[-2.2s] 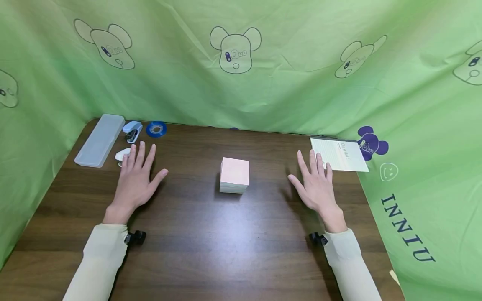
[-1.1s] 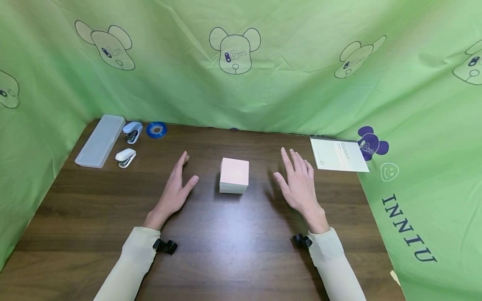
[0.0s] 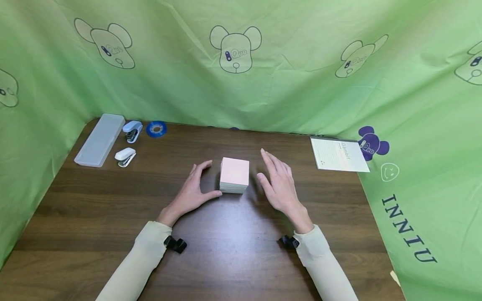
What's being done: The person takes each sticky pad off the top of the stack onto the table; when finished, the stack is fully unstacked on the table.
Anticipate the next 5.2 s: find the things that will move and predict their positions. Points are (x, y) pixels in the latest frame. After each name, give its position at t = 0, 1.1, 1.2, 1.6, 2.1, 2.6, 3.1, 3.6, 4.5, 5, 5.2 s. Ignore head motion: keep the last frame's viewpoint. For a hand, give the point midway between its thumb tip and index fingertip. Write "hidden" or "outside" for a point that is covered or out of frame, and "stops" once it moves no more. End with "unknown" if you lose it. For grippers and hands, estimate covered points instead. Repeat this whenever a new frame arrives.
pink sticky note pad: (235, 171) (235, 171) (235, 171) (235, 171) (235, 171) (236, 171) (238, 170) (251, 161) (259, 153) stops
right hand: (264, 161) (246, 171) (245, 172) (244, 175) (244, 174) (244, 174) (246, 172) (261, 164) (267, 154) stops

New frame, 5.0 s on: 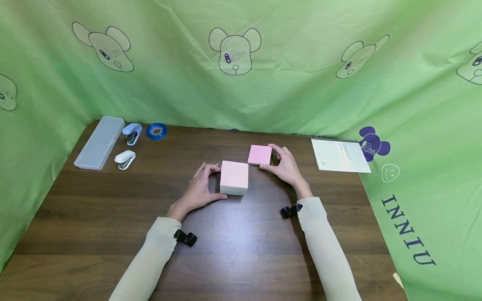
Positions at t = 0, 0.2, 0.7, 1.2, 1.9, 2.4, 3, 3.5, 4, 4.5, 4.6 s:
pink sticky note pad: (260, 155) (260, 155) (260, 155) (259, 151) (258, 145) stops
right hand: (268, 156) (268, 156) (268, 159) (267, 155) (265, 148) (265, 149) (268, 148) (266, 150) (262, 156) (258, 159) (257, 160)

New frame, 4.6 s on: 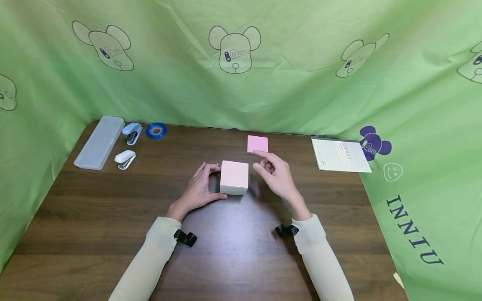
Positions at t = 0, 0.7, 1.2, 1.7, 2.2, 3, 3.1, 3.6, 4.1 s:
pink sticky note pad: (234, 174) (234, 174) (235, 174) (236, 174) (238, 173) (253, 164) (255, 163) (269, 159) (275, 160)
right hand: (257, 160) (245, 174) (243, 177) (243, 177) (245, 178) (260, 168) (263, 167) (276, 162) (282, 163)

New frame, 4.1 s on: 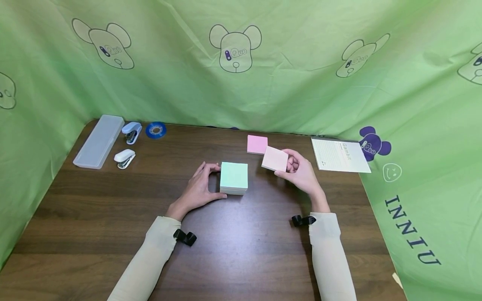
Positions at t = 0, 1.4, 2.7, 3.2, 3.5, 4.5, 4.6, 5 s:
pink sticky note pad: (275, 160) (280, 160) (280, 149) stops
right hand: (282, 163) (290, 162) (286, 152) stops

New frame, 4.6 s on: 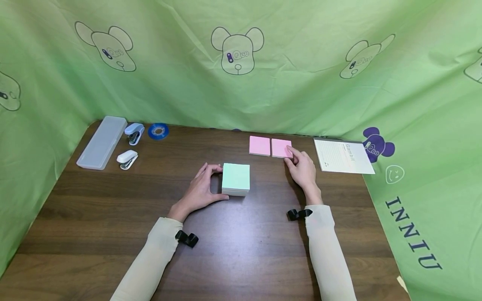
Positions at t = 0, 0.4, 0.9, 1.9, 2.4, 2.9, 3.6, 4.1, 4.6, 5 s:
right hand: (291, 153) (289, 153) (284, 154) (270, 156) (261, 162) (249, 174) (242, 179) (241, 180) (243, 180) (246, 178)

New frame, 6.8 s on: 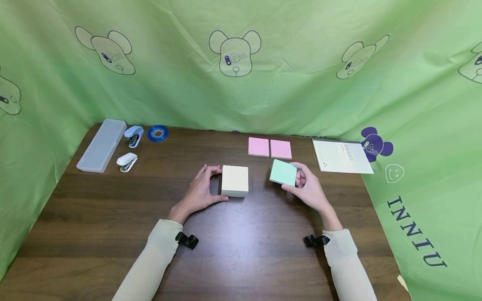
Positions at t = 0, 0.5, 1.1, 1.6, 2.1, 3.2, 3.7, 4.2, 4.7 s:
mint green sticky note pad: (283, 173) (293, 173) (300, 173) (301, 173) (302, 170) (304, 156) (302, 152) stops
right hand: (292, 177) (302, 176) (308, 177) (308, 176) (308, 174) (310, 160) (309, 156) stops

